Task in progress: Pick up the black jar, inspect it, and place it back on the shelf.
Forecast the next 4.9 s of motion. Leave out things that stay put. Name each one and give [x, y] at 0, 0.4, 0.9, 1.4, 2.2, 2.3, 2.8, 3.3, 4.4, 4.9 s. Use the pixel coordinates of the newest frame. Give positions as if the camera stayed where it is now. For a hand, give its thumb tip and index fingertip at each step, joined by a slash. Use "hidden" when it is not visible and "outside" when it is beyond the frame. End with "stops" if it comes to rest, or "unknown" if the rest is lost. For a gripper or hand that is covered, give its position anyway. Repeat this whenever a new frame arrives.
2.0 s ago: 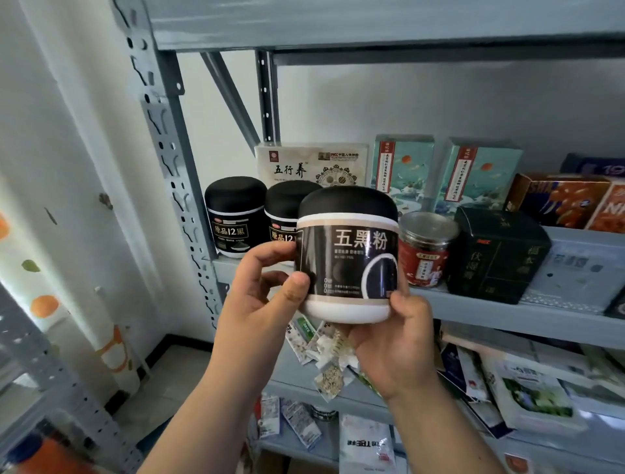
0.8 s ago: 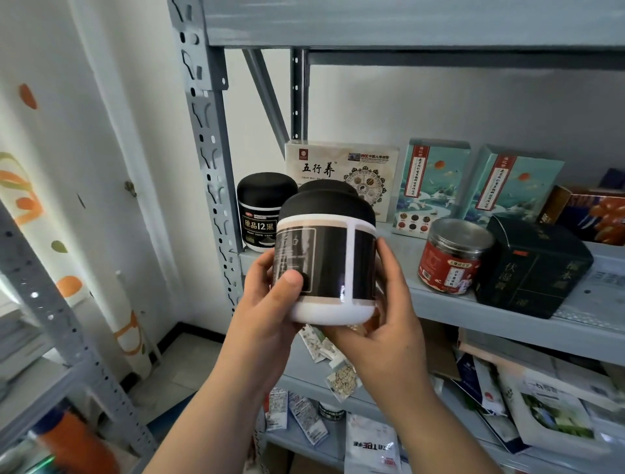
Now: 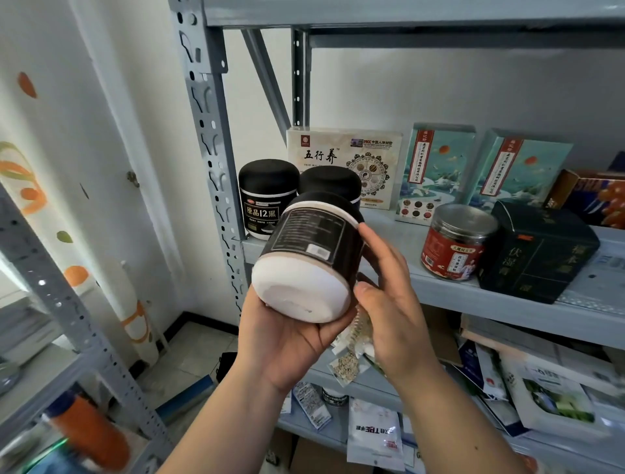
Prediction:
black jar with white base: [309, 260] [296, 268] [315, 292] [305, 302] [294, 296] [295, 291] [289, 285] [284, 288] [285, 302] [282, 290]
black jar lid: [328, 202] [316, 211] [344, 245] [352, 265] [351, 282] [349, 282] [344, 279] [340, 284] [370, 282] [349, 284]
right hand: [355, 285]/[354, 227] [347, 289]/[350, 229] [337, 288]/[354, 238] [340, 318]/[364, 236] [331, 330]/[334, 230] [329, 314]/[348, 221] [339, 271]/[331, 231] [333, 318]/[325, 239] [363, 272]/[356, 224] [320, 319]/[331, 229]

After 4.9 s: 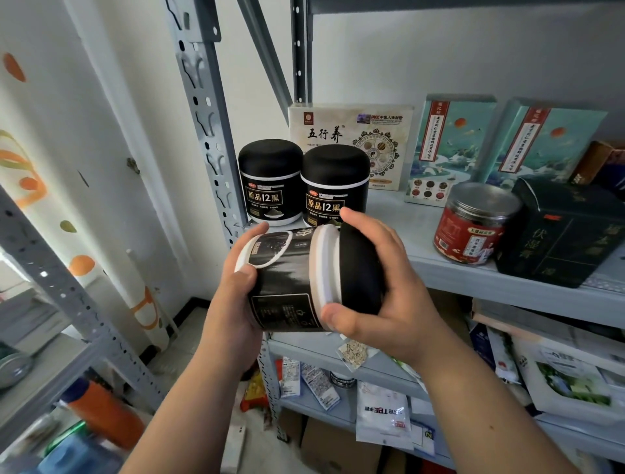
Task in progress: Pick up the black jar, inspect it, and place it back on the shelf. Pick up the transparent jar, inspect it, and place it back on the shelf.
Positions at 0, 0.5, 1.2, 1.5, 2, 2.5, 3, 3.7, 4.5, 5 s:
black jar with white base: [288, 280] [290, 283] [295, 288] [287, 287] [301, 288] [358, 253] [389, 228] [401, 206] stops
black jar lid: [361, 274] [360, 281] [359, 281] [349, 285] [362, 279] [407, 220] [397, 187] [407, 168] stops
transparent jar with red label: [474, 227] [474, 227] [474, 227] [474, 227] [474, 227] [474, 227] [474, 227] [474, 227] [490, 234] [499, 238]
clear plastic jar lid: [484, 200] [484, 200] [484, 200] [484, 200] [484, 200] [484, 200] [484, 200] [484, 200] [496, 208] [503, 213]
left hand: [270, 264]/[273, 229] [260, 277]/[275, 230] [268, 286]/[277, 235] [256, 279]/[268, 227] [271, 288]/[279, 234] [365, 287]/[321, 227] [378, 272]/[373, 214] [349, 228]/[343, 169] [503, 232]/[489, 191] [517, 267]/[486, 199]
right hand: [330, 312]/[340, 213] [328, 322]/[331, 238] [331, 299]/[331, 242] [319, 344]/[331, 225] [340, 282]/[343, 227] [382, 228]/[396, 198] [383, 226]/[389, 173] [403, 206]/[401, 155] [497, 248]/[520, 181] [507, 275]/[530, 183]

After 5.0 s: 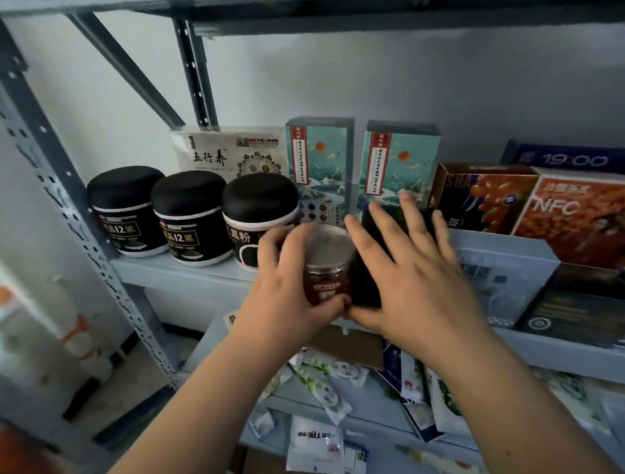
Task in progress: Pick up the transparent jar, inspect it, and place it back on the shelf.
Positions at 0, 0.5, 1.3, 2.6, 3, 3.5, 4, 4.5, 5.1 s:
transparent jar with red label: [326, 271] [282, 309] [131, 364] [158, 352] [174, 357] [179, 350] [155, 367] [149, 378] [130, 389]
clear plastic jar lid: [327, 244] [279, 260] [121, 314] [146, 300] [165, 305] [187, 311] [188, 360] [158, 391] [136, 401]
left hand: [345, 300]/[318, 229] [256, 315]/[276, 275] [92, 357]/[191, 328] [103, 331]/[169, 339] [135, 321]/[192, 346] [156, 334]/[206, 339] [151, 338]/[176, 314] [151, 333]/[189, 319] [136, 346]/[167, 331]
right hand: [341, 308]/[356, 212] [275, 389]/[321, 258] [85, 453]/[191, 314] [185, 318]/[187, 313] [203, 320]/[192, 330] [178, 370]/[205, 315] [131, 393]/[188, 296] [134, 428]/[155, 328] [116, 427]/[143, 329]

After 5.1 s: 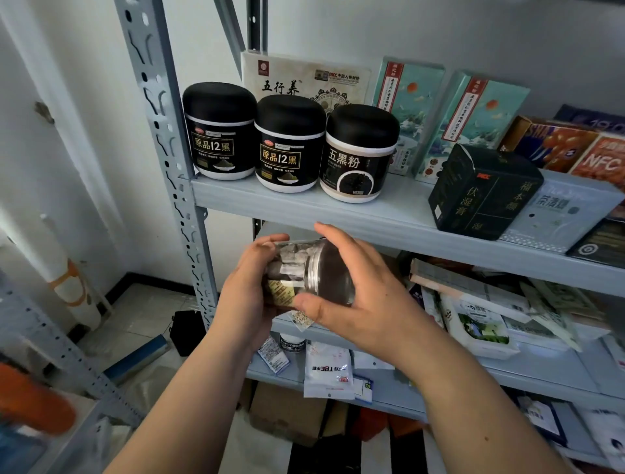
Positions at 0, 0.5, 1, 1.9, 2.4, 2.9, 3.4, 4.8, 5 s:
transparent jar with red label: [295, 275] [323, 265] [312, 279] [263, 263] [258, 280] [288, 267] [335, 244] [411, 189] [418, 186]
clear plastic jar lid: [332, 274] [398, 262] [370, 263] [307, 274] [296, 290] [323, 275] [369, 249] [420, 161] [423, 158]
left hand: [273, 247]/[292, 238] [288, 238]/[337, 242] [279, 243]/[324, 237] [230, 233]/[253, 207] [232, 251]/[254, 231] [265, 228]/[281, 218] [317, 210]/[329, 202] [377, 265]/[379, 215] [374, 285]/[382, 228]
right hand: [299, 300]/[311, 222] [361, 271]/[383, 238] [338, 281]/[342, 249] [264, 310]/[290, 227] [246, 356]/[293, 238] [293, 324]/[314, 224] [352, 267]/[376, 200] [406, 232]/[423, 170] [399, 224]/[420, 162]

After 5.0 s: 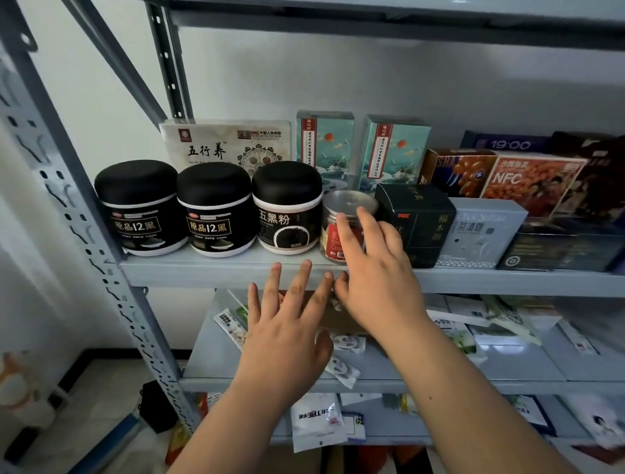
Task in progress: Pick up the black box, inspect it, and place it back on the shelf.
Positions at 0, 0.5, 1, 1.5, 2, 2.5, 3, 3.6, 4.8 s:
black box with gold lettering: [416, 223] [416, 223] [408, 226] [425, 233] [454, 235] [476, 277] [454, 279] [436, 268] [430, 284]
left hand: [325, 340]/[323, 279] [358, 307]/[355, 248] [436, 230]/[430, 175] [456, 239]/[446, 178] [515, 237]/[484, 169] [481, 264]/[446, 215] [463, 290]/[416, 232] [417, 266]/[395, 250] [417, 275]/[381, 256]
right hand: [337, 273]/[344, 211] [399, 275]/[404, 218] [459, 264]/[474, 207] [468, 259]/[464, 214] [483, 279]/[477, 213] [506, 306]/[516, 262] [496, 299]/[483, 261] [477, 277]/[449, 242] [480, 298]/[473, 230]

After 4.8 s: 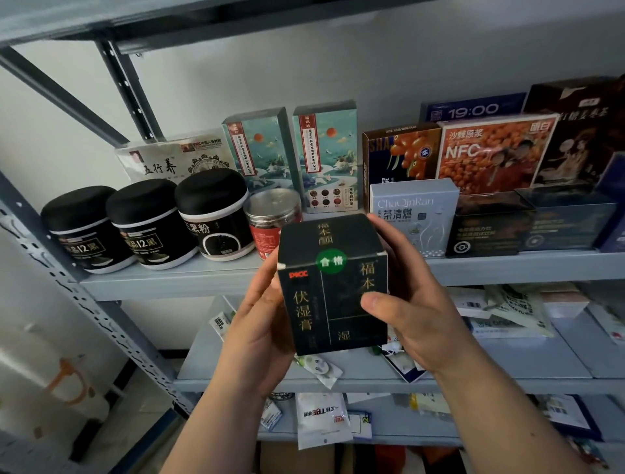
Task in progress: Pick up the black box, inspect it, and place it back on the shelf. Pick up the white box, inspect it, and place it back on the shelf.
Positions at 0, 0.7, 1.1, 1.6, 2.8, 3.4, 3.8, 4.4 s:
black box with gold lettering: [334, 283] [318, 287] [311, 295] [291, 313] [331, 288] [329, 233] [336, 222] [336, 222]
left hand: [298, 276]/[296, 257] [278, 279]/[335, 280] [315, 303]/[368, 308] unknown
right hand: [361, 297]/[365, 221] [372, 266]/[356, 231] [362, 273]/[349, 229] [347, 282]/[331, 248] [319, 321]/[297, 207] [305, 256]/[295, 174] [307, 230]/[293, 179] [406, 247]/[415, 164]

